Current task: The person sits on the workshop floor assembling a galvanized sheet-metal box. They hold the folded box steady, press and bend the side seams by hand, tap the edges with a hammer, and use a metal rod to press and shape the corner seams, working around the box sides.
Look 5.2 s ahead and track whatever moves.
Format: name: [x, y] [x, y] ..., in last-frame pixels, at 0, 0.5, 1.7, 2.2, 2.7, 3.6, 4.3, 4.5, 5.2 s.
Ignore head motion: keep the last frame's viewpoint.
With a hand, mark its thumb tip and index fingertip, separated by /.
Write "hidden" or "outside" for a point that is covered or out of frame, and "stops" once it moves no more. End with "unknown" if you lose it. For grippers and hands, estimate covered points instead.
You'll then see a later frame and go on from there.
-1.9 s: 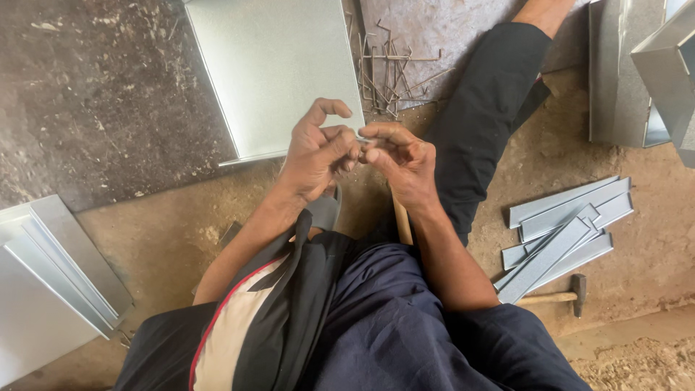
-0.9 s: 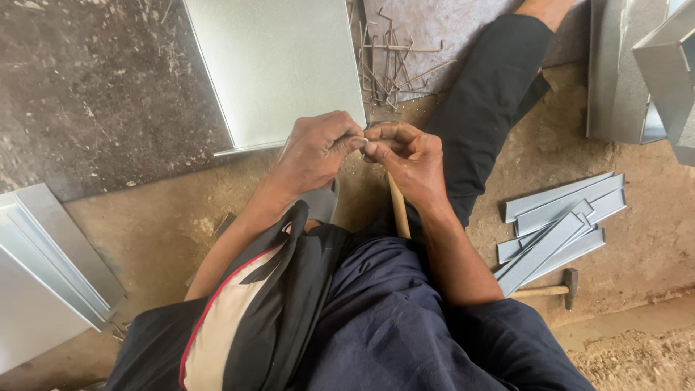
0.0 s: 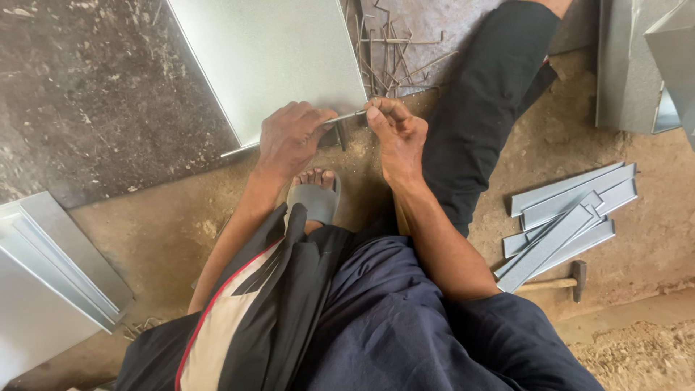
galvanized sheet-metal box: [267, 52] [269, 55] [265, 59] [268, 53] [244, 32] stops
flanged sheet-metal side panel: hidden hidden hidden hidden [565, 250] [273, 19] [380, 12] [361, 17] [351, 24]
left hand: [331, 124]/[333, 116] [331, 124]/[332, 115] [321, 143]/[330, 130] [322, 150]/[323, 133] [295, 125]/[290, 103] [256, 24]/[300, 30] outside outside outside
right hand: [370, 112]/[371, 108] [368, 111]/[367, 107] [533, 154]/[566, 147] [532, 214]/[559, 237] [559, 248]/[557, 258] [392, 123]/[410, 48] [372, 100]/[402, 56] [359, 103]/[389, 57] [339, 105]/[372, 62]

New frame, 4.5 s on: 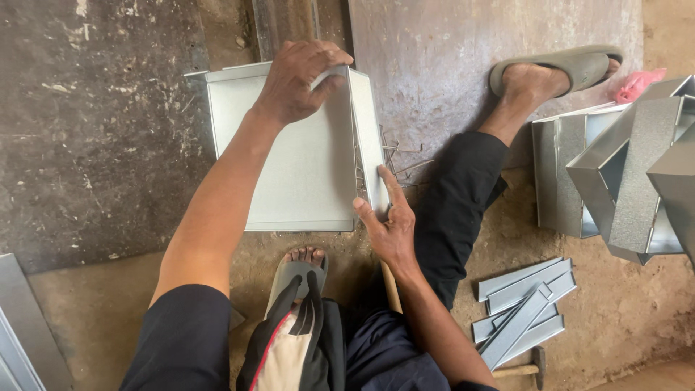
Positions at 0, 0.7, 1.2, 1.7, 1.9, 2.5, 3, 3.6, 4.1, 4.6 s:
galvanized sheet-metal box: [288, 152] [288, 152] [288, 152] [288, 152] [288, 152] [281, 163] [285, 171] [285, 175] [281, 173] [281, 169]
flanged sheet-metal side panel: [366, 139] [357, 142] [356, 133] [339, 140] [338, 138] [338, 152] [340, 160] [340, 162] [336, 160] [334, 160]
left hand: [344, 79]/[348, 58] [352, 89]/[349, 63] [345, 72]/[337, 37] [315, 85]/[310, 68] [321, 190]/[312, 174] [342, 206]/[317, 161] [349, 198]/[322, 156] [353, 200]/[324, 158] [352, 197]/[319, 156] [346, 204]/[319, 157]
right hand: [358, 203]/[384, 169] [342, 204]/[370, 171] [328, 193]/[361, 173] [330, 177]/[329, 155] [330, 174]/[330, 151] [362, 184]/[355, 179] [351, 227]/[354, 225] [353, 231]/[355, 229] [358, 224]/[365, 214] [345, 224]/[352, 216]

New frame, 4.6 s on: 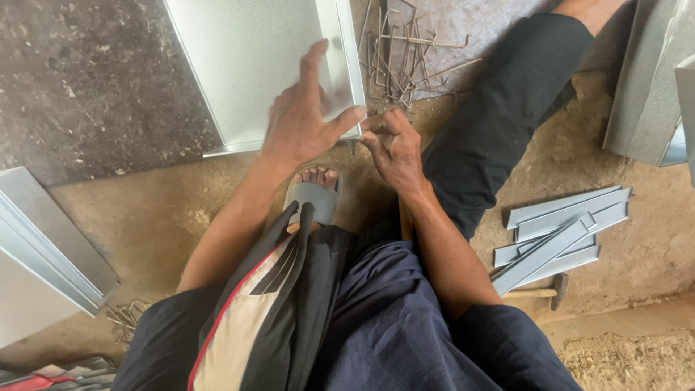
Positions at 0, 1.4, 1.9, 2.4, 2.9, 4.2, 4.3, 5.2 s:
galvanized sheet-metal box: [261, 60] [264, 41] [274, 33] [266, 43] [260, 49] [281, 79] [279, 80] [265, 53]
flanged sheet-metal side panel: [342, 49] [339, 51] [345, 32] [343, 49] [344, 70] [348, 73] [346, 76] [342, 46]
long wooden-handled hammer: [404, 217] [404, 217] [398, 171] [414, 27] outside [401, 175] [398, 170] [393, 66]
left hand: [358, 110]/[322, 45] [358, 114]/[352, 116] [339, 110]/[366, 99] outside outside [362, 111]/[338, 63] [362, 113]/[339, 63] [358, 125]/[339, 46]
right hand: [358, 136]/[366, 126] [357, 141]/[362, 127] [382, 167]/[396, 144] [409, 59]/outside [394, 8]/outside [398, 173]/[395, 151] [394, 170]/[390, 155] [378, 58]/[371, 31]

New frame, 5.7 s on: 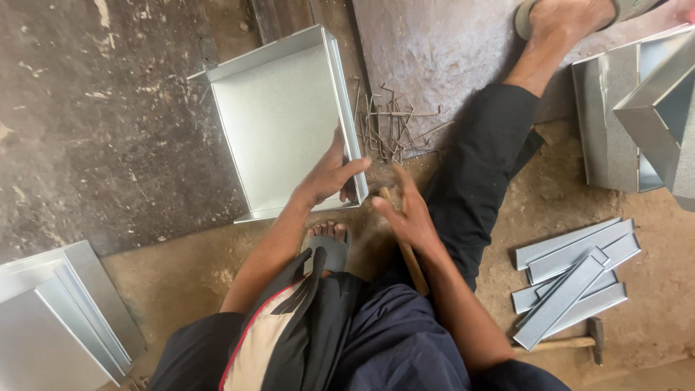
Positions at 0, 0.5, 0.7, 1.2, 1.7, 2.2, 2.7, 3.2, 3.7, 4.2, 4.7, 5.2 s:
long wooden-handled hammer: [400, 234] [402, 250] [402, 250] [402, 250] [402, 250] [398, 234] [425, 198] [418, 209] [380, 133] [370, 124] [411, 113] [405, 222]
dark wide-bladed steel chisel: [238, 295] [238, 295] [237, 303] [246, 281] [306, 170] [319, 177] [313, 179] [317, 179] [293, 106] [290, 94] [290, 94] [289, 105]
left hand: [367, 161]/[343, 110] [250, 241]/[239, 225] [257, 287]/[253, 277] [252, 282]/[253, 274] [323, 174]/[302, 146] [340, 171]/[349, 134] [339, 170]/[345, 138] [337, 172]/[340, 145] [316, 105]/[297, 40] [307, 91]/[313, 53] [307, 90]/[312, 52] [301, 99]/[274, 40]
right hand: [369, 201]/[387, 160] [350, 190]/[357, 149] [352, 194]/[358, 155] [346, 194]/[355, 154] [349, 194]/[356, 154] [370, 213]/[384, 189] [421, 216]/[413, 233] [420, 217]/[418, 241] [378, 141]/[380, 168] [378, 135]/[381, 154] [420, 117]/[410, 133] [389, 225]/[397, 243]

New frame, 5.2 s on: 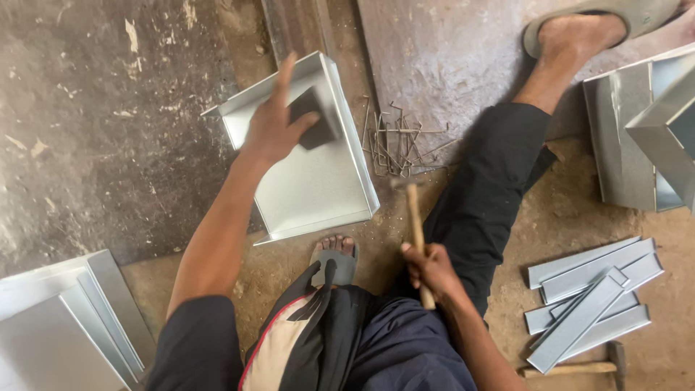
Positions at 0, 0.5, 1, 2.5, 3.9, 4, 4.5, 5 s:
galvanized sheet-metal box: [301, 154] [301, 154] [301, 154] [294, 140] stops
flanged sheet-metal side panel: [351, 133] [351, 133] [351, 133] [240, 154] stops
long wooden-handled hammer: [417, 237] [406, 245] [409, 249] stops
dark wide-bladed steel chisel: [304, 122] [255, 295] hidden [264, 299] hidden hidden hidden hidden
left hand: [315, 115]/[290, 59] [262, 295]/[251, 287] [319, 149]/[355, 135] [234, 158]/[220, 146] [375, 172]/[370, 167] [366, 168]/[360, 165] [355, 173]/[348, 170] [362, 180]/[353, 197]
right hand: [401, 239]/[409, 257] [395, 229]/[418, 203] [403, 211]/[422, 187] [383, 168]/[385, 171] [403, 221]/[390, 220] [406, 228]/[394, 222] [399, 227]/[395, 209] [410, 216]/[411, 209]

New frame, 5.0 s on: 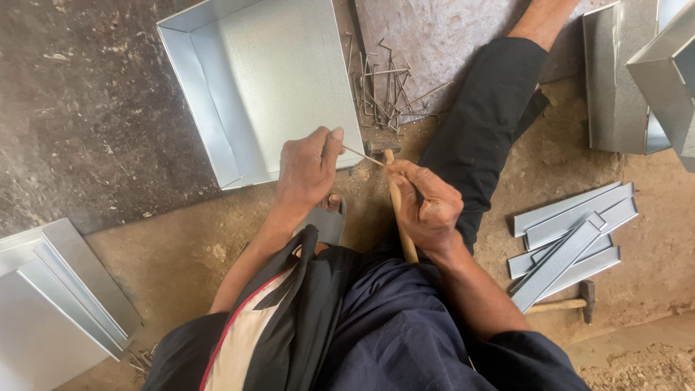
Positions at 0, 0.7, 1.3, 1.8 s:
galvanized sheet-metal box: [261, 89] [261, 89] [265, 100] [266, 106]
flanged sheet-metal side panel: [203, 105] [203, 105] [208, 114] [210, 120]
bent metal wire rod: [364, 155] [395, 175] [384, 165] [383, 166]
left hand: [343, 133]/[334, 153] [355, 180]/[360, 199] [340, 79]/[326, 86] [341, 78]/[327, 85]
right hand: [398, 170]/[398, 162] [441, 144]/[436, 158] [420, 152]/[408, 157] [419, 154]/[407, 157]

